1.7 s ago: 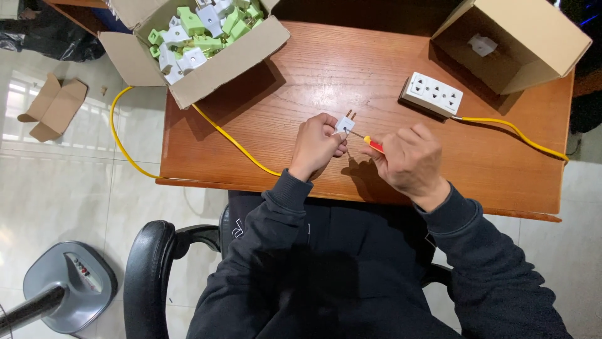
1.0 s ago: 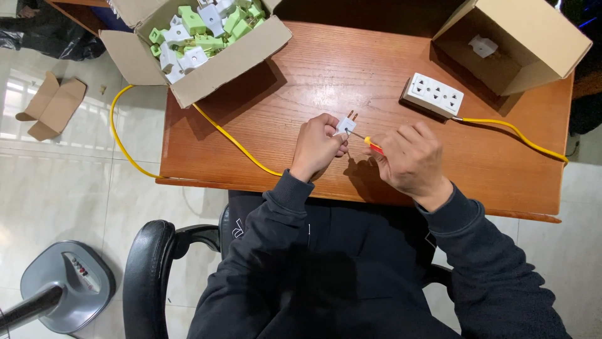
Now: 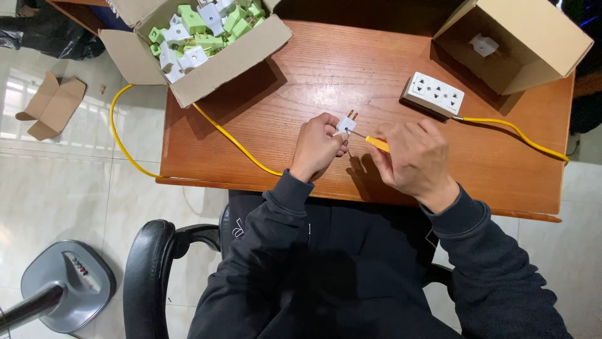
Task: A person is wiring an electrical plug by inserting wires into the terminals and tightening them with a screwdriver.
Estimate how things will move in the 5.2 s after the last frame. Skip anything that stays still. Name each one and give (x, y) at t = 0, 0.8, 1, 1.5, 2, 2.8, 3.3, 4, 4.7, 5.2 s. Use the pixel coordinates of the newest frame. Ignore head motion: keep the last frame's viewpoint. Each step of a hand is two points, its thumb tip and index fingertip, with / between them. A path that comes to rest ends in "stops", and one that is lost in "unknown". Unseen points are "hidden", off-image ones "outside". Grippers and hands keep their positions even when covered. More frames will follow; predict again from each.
white two-pin plug: (346, 124) (346, 124) (347, 124) (346, 124) (347, 125) (349, 125) (356, 126) (402, 72) (367, 94) (394, 79)
yellow and red screwdriver: (373, 141) (373, 140) (375, 143) (375, 137) (374, 138) (373, 142) (381, 141) (392, 126) (382, 161) (382, 161)
white power strip: (435, 94) (435, 94) (435, 94) (435, 94) (435, 94) (435, 94) (435, 94) (435, 94) (426, 98) (406, 90)
yellow plug cable: (227, 135) (226, 134) (226, 134) (226, 134) (226, 134) (226, 134) (226, 135) (228, 112) (214, 108) (231, 99)
left hand: (346, 135)/(344, 129) (346, 135)/(344, 129) (346, 136)/(344, 131) (346, 135)/(344, 130) (346, 135)/(344, 130) (347, 135)/(345, 130) (347, 136)/(345, 128) (364, 83)/(370, 61) (333, 103)/(334, 92) (346, 101)/(361, 82)
right hand: (367, 145)/(381, 135) (371, 145)/(385, 139) (367, 149)/(394, 145) (372, 144)/(394, 136) (371, 143)/(385, 134) (364, 146)/(379, 130) (370, 146)/(396, 151) (394, 131)/(412, 117) (417, 115)/(439, 88) (401, 109)/(422, 81)

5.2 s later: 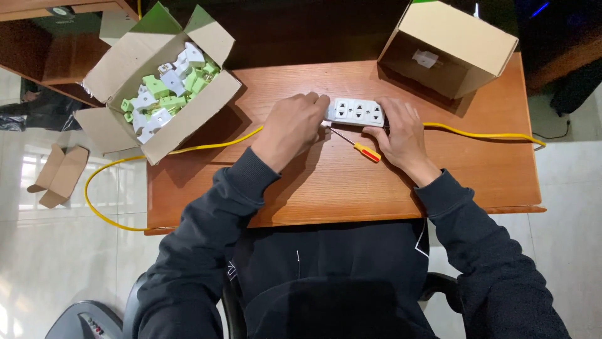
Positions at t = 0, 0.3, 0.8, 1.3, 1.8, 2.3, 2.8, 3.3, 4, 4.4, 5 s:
white two-pin plug: (329, 110) (329, 117) (321, 135) (317, 135) (314, 135) stops
white power strip: (357, 112) (353, 128) (345, 139) (345, 132) (346, 133) (345, 133) (342, 133) (330, 133) stops
yellow plug cable: (202, 147) (203, 149) (200, 151) (203, 148) (209, 147) (214, 155) stops
left hand: (310, 130)/(318, 111) (310, 132)/(315, 119) (306, 145)/(309, 137) (309, 139)/(311, 125) (319, 148)/(325, 125) (328, 174)/(335, 165) (321, 153)/(318, 123) (309, 153)/(309, 128) stops
right hand: (362, 128)/(376, 100) (357, 146)/(369, 116) (350, 153)/(357, 123) (349, 148)/(360, 119) (348, 149)/(359, 120) (349, 149)/(359, 118) (350, 148)/(357, 115) (349, 150)/(356, 114) (348, 148)/(350, 117) stops

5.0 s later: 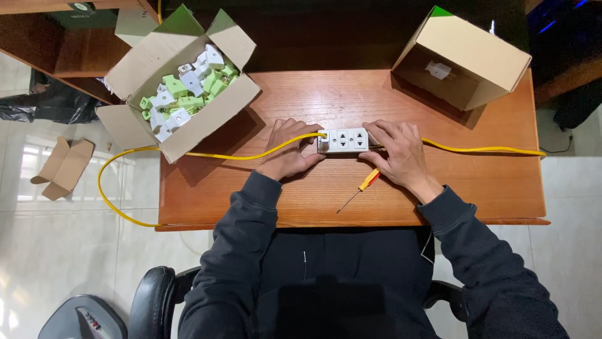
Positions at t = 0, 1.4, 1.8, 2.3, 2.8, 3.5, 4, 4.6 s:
left hand: (320, 160)/(322, 133) (320, 159)/(322, 134) (320, 159)/(322, 133) (320, 160)/(322, 134) (321, 160)/(322, 134) (321, 160)/(322, 131) (331, 145)/(330, 130) (330, 158)/(330, 124)

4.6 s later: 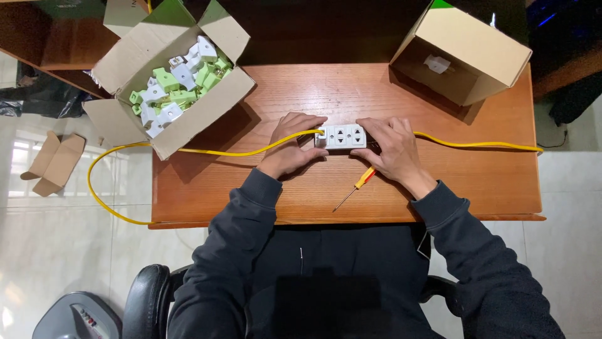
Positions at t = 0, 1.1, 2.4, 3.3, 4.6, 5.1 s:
white two-pin plug: (321, 137) (322, 135) (336, 127) (344, 132) (341, 137) (341, 137)
left hand: (327, 154)/(326, 120) (327, 143)/(326, 126) (338, 132)/(338, 117) (346, 138)/(343, 125) (325, 151)/(324, 124) (326, 150)/(324, 124)

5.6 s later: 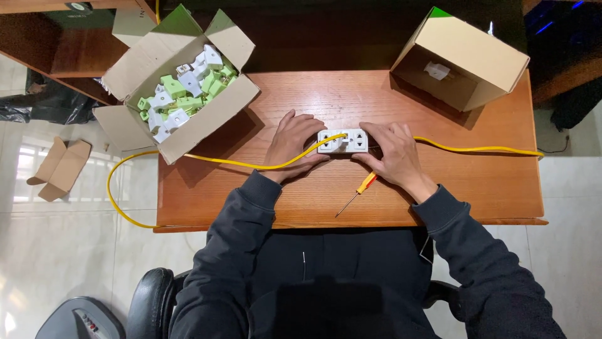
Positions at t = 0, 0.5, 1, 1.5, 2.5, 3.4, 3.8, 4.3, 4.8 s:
left hand: (328, 156)/(326, 129) (329, 156)/(326, 130) (328, 156)/(326, 129) (328, 156)/(326, 129) (328, 156)/(326, 129) (328, 156)/(326, 130) (329, 156)/(326, 129) (328, 156)/(326, 129) (350, 204)/(346, 186)

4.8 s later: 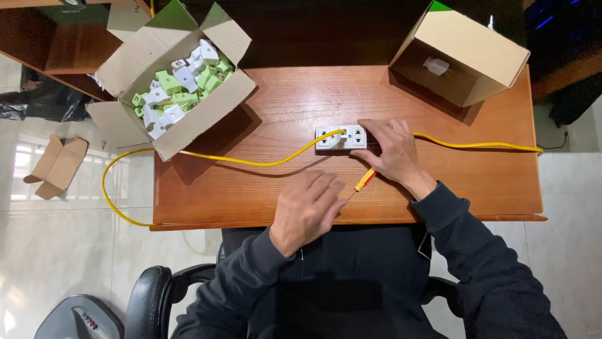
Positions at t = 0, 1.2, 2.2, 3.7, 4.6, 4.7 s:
white two-pin plug: (340, 137) (352, 128) (302, 137) (329, 138) (332, 142) (334, 143)
yellow and red screwdriver: (358, 187) (358, 187) (358, 187) (377, 145) (367, 151) (366, 154)
white power strip: (340, 137) (353, 137) (430, 129) (412, 125) stops
yellow plug cable: (227, 159) (228, 157) (221, 180) (221, 173) stops
left hand: (348, 201)/(344, 183) (359, 136)/(349, 124) (308, 150)/(307, 134) (334, 148)/(327, 139) (336, 154)/(330, 146) (337, 155)/(331, 147)
right hand: (352, 154)/(359, 122) (352, 152)/(359, 125) (432, 146)/(454, 125) (391, 153)/(387, 143) (375, 159)/(375, 150) (372, 163)/(374, 154)

